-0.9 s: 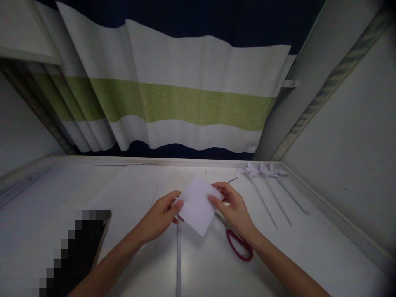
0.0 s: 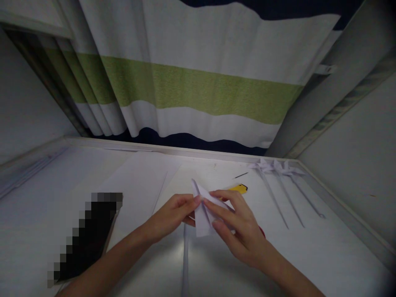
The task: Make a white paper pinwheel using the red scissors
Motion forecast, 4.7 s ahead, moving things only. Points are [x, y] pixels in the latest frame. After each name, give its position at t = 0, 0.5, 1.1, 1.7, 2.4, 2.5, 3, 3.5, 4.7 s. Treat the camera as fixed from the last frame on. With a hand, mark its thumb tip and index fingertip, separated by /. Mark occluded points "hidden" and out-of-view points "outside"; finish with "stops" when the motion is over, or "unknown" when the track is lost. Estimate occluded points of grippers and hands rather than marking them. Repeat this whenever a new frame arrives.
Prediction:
white paper square: [205, 211] [206, 221] [209, 218] [214, 221] [209, 238] [210, 239] [209, 238] [205, 245] [203, 264]
left hand: [203, 199]/[213, 208] [212, 220]/[215, 219] [206, 213]/[215, 203] [205, 205]/[204, 198] [209, 212]/[208, 201] [208, 213]/[208, 200] [208, 215]/[207, 203] [208, 213]/[206, 211] [215, 229]/[197, 224]
right hand: [216, 225]/[205, 202] [220, 215]/[210, 205] [214, 219]/[212, 196] [215, 218]/[213, 204] [208, 241]/[206, 238] [209, 242]/[205, 238] [207, 245]/[204, 236] [204, 235]/[205, 242] [213, 227]/[213, 227]

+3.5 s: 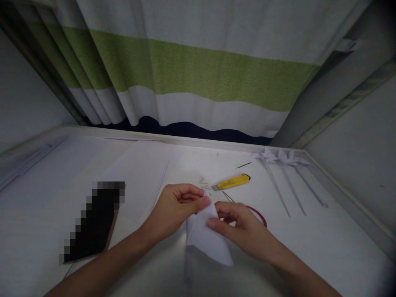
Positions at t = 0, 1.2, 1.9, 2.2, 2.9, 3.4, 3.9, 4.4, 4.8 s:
white paper square: [207, 233] [205, 251] [206, 260] [206, 262] [212, 254] [212, 254] [213, 253] [212, 245] [213, 238]
left hand: [210, 201]/[208, 199] [218, 217]/[199, 212] [217, 224]/[195, 225] [218, 224]/[197, 226] [220, 231]/[214, 221] [218, 223]/[218, 225] [219, 223]/[216, 225] [217, 217]/[214, 221] [214, 213]/[210, 214]
right hand: [206, 223]/[208, 229] [216, 215]/[216, 215] [216, 215]/[217, 219] [217, 212]/[221, 220] [225, 205]/[227, 212] [220, 206]/[219, 210] [220, 204]/[224, 215] [215, 206]/[222, 214] [214, 207]/[222, 222]

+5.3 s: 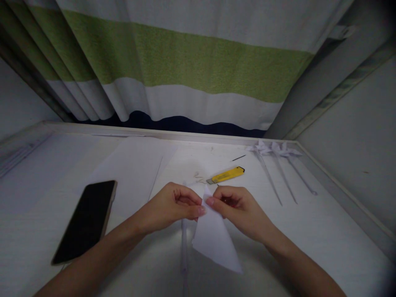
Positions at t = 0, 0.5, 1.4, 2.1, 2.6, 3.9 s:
white paper square: [214, 233] [214, 245] [207, 227] [203, 220] [200, 214] [189, 196]
left hand: [206, 213]/[205, 211] [208, 220]/[206, 218] [204, 206]/[200, 204] [201, 199]/[196, 196] [197, 194]/[193, 191] [181, 180]/[177, 177]
right hand: [208, 199]/[216, 212] [208, 195]/[219, 213] [204, 199]/[216, 223] [203, 201]/[217, 224] [203, 205]/[215, 228] [204, 210]/[211, 233]

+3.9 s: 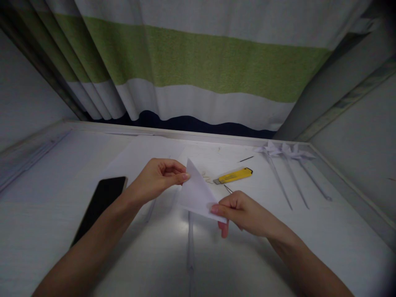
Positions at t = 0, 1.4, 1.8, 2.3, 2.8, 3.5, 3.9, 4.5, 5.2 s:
white paper square: [198, 195] [198, 186] [197, 223] [202, 206] [199, 189] [180, 176] [184, 181] [187, 184] [186, 186]
red-handled scissors: [244, 206] [244, 206] [244, 206] [247, 208] [246, 200] [251, 209] [250, 216] stops
left hand: [190, 179]/[187, 176] [190, 173]/[185, 173] [188, 205]/[189, 178] [218, 205]/[219, 215] [210, 191]/[214, 205] [197, 183]/[201, 203] [202, 188]/[208, 199] [204, 195]/[213, 199] [203, 195]/[212, 201]
right hand: [212, 209]/[219, 233] [219, 196]/[218, 202] [218, 212]/[216, 214] [252, 214]/[252, 212] [250, 207]/[247, 200] [248, 211]/[227, 213] [243, 220]/[225, 221] [244, 221]/[223, 225] [245, 222]/[230, 231]

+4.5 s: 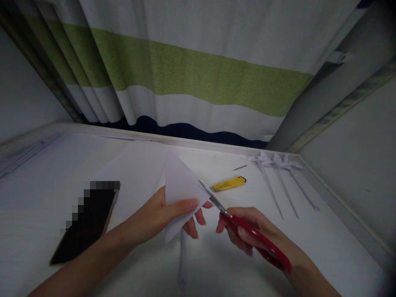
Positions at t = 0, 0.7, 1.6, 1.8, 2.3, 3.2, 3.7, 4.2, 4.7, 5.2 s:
white paper square: [183, 192] [182, 194] [182, 194] [182, 196] [182, 195] [182, 199] stops
red-handled scissors: [243, 226] [242, 227] [242, 228] [241, 227] [240, 229] [238, 234] stops
left hand: [199, 203]/[208, 208] [199, 203]/[206, 209] [196, 200]/[203, 205] [189, 189]/[197, 199] [193, 190]/[196, 201] [194, 196]/[200, 209] [197, 197]/[200, 216] stops
right hand: [237, 230]/[217, 234] [237, 231]/[224, 241] [235, 229]/[227, 242] [232, 229]/[226, 242] [232, 231]/[229, 245] [240, 244]/[223, 246] [230, 235]/[226, 248] [232, 238]/[224, 248] [229, 237]/[224, 249] [228, 236]/[227, 250]

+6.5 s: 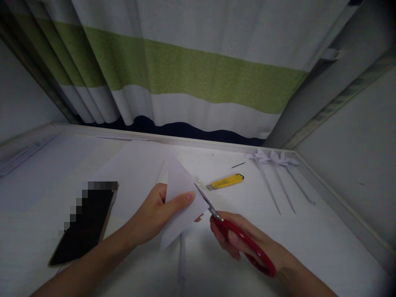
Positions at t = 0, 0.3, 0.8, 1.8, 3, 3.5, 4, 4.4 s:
left hand: [195, 196]/[197, 214] [195, 195]/[197, 214] [195, 196]/[196, 214] [195, 197]/[197, 215] [194, 201]/[196, 211] [193, 203]/[196, 203] [187, 184]/[178, 209] [188, 189]/[178, 213]

